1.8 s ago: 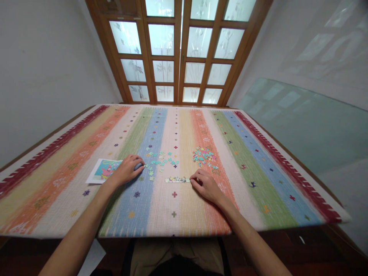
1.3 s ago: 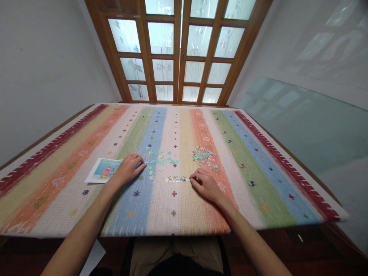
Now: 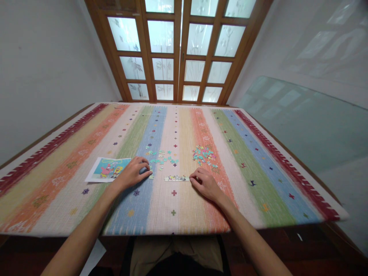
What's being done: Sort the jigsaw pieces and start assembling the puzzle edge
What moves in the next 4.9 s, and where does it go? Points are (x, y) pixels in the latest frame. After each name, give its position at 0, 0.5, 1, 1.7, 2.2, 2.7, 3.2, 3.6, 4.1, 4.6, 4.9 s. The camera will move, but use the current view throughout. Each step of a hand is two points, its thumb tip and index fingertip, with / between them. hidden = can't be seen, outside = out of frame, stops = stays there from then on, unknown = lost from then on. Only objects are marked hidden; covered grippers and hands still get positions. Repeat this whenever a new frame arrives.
pale green jigsaw piece: hidden hidden hidden (151, 172) (154, 170) (161, 168) (161, 170) (163, 172) (167, 179) (167, 182) (167, 182)
left hand: (151, 172)/(149, 173) (152, 172)/(149, 172) (149, 172)/(148, 172) (151, 176)/(151, 175) (153, 174)/(153, 171) (160, 172)/(162, 169) (160, 172)/(159, 171) (163, 172)/(162, 172) (167, 183)/(166, 184) stops

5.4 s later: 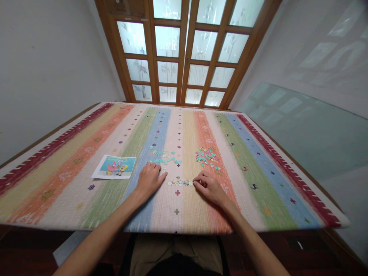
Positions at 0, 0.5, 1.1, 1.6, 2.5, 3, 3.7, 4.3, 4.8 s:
teal jigsaw piece: hidden hidden hidden hidden (184, 157) (183, 161) (178, 167) (183, 165) (185, 167)
teal jigsaw piece: hidden hidden hidden hidden hidden hidden (169, 163) (176, 166) hidden
left hand: (165, 172)/(160, 174) (166, 171)/(168, 172) (170, 171)/(166, 173) (173, 170)/(174, 171) (152, 173)/(154, 169) (151, 172)/(152, 171) (168, 166)/(171, 162) (177, 168)/(179, 166) (174, 169)/(179, 164)
right hand: (196, 182)/(194, 186) (187, 175)/(185, 178) (179, 171)/(176, 170) (182, 167)/(179, 164) (188, 159)/(184, 159) (185, 163)/(183, 165) (179, 169)/(178, 169) (185, 163)/(185, 166) (188, 165)/(187, 168)

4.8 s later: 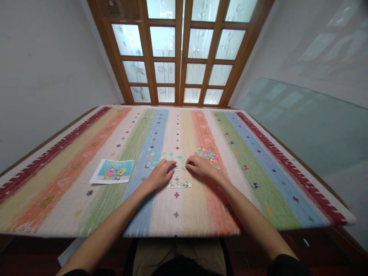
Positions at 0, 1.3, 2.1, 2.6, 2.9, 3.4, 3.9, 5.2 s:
teal jigsaw piece: (184, 168) (176, 168) (178, 167) (178, 168) (177, 168) (178, 167) (178, 167) hidden
teal jigsaw piece: hidden hidden hidden hidden hidden hidden (159, 152) (178, 160)
left hand: (173, 171)/(178, 165) (171, 169)/(171, 169) (175, 169)/(175, 170) (175, 169)/(175, 170) (175, 169)/(175, 170) (175, 169)/(175, 170) (159, 154)/(161, 153) (177, 162)/(177, 162)
right hand: (187, 166)/(187, 169) (178, 171)/(178, 170) (181, 170)/(180, 170) (181, 170)/(178, 171) (182, 171)/(178, 170) (181, 170)/(178, 170) (183, 168)/(179, 169) (181, 168)/(179, 162)

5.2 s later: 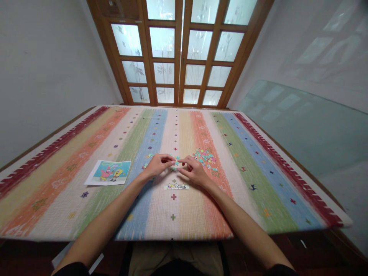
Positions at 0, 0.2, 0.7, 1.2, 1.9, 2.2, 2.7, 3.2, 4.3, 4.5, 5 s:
teal jigsaw piece: (176, 162) (177, 164) (172, 167) stops
left hand: (175, 163)/(175, 163) (176, 165)/(178, 165) (170, 166)/(172, 167) (171, 170)/(172, 170) (171, 170)/(172, 171) (171, 170)/(172, 170) (172, 169)/(172, 170) (149, 156)/(150, 153) (146, 157)/(149, 157) (143, 158)/(147, 158) (147, 170)/(148, 168)
right hand: (178, 170)/(177, 163) (179, 170)/(177, 164) (180, 171)/(179, 169) (180, 171)/(180, 169) (180, 170)/(178, 171) (182, 169)/(178, 168) (183, 170)/(177, 171) (181, 171)/(180, 169) stops

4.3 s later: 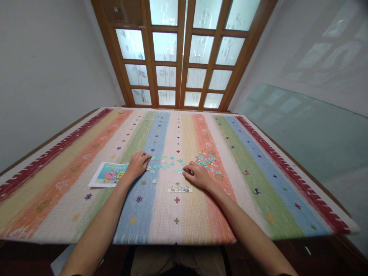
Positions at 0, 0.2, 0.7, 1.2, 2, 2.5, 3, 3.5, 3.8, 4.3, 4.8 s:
teal jigsaw piece: hidden hidden hidden hidden (148, 158) (150, 161) (157, 162) (172, 166) (173, 167) (173, 170) (174, 171)
left hand: (149, 159)/(152, 159) (146, 160)/(150, 160) (151, 172)/(151, 170) (148, 167)/(149, 167) (148, 161)/(149, 158) (150, 164)/(150, 162) (157, 163)/(157, 161) (170, 167)/(172, 165) (171, 168)/(174, 166) (171, 169)/(174, 169) (173, 169)/(173, 171)

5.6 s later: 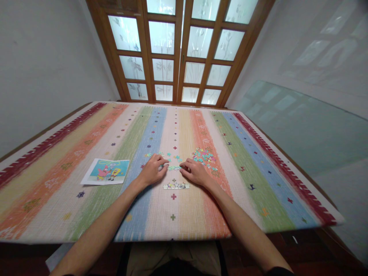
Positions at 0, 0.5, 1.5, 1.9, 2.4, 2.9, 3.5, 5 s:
left hand: (167, 165)/(170, 164) (167, 171)/(171, 172) (168, 172)/(170, 173) (149, 157)/(155, 155) (145, 157)/(147, 154) (149, 169)/(147, 169) (147, 161)/(142, 161) (149, 156)/(149, 156)

